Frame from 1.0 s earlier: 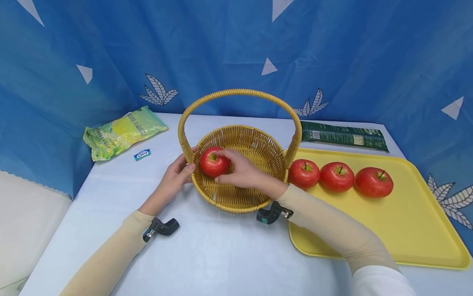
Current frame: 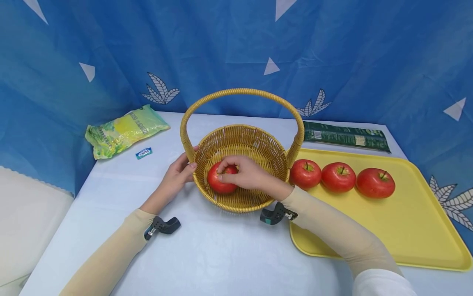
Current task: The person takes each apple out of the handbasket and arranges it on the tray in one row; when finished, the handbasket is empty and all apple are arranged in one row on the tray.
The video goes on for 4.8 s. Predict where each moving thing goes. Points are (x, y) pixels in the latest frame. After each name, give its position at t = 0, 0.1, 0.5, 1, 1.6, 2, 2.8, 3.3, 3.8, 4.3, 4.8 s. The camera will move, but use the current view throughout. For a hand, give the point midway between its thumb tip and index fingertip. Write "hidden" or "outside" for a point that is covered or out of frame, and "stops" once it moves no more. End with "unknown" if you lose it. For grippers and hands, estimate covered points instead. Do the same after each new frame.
red apple: (222, 178) (221, 179) (219, 182) (222, 184) (223, 185) (223, 185) (226, 182) (242, 176) (266, 174) (319, 180) (384, 169)
right hand: (218, 178) (216, 183) (216, 188) (216, 190) (219, 191) (217, 191) (222, 189) (240, 181) (267, 181) (320, 186) (386, 171)

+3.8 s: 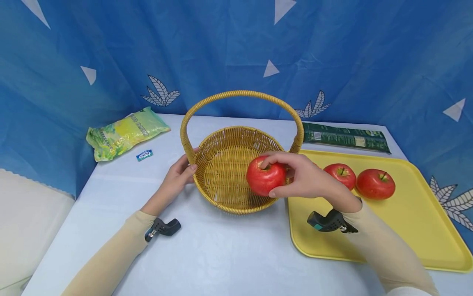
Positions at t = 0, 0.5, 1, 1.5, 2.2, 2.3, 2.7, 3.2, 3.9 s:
red apple: (266, 175) (318, 181) (383, 170) (411, 171) (424, 181) (423, 182) (417, 186) stops
right hand: (267, 183) (320, 187) (386, 172) (417, 167) (430, 177) (428, 178) (421, 183) stops

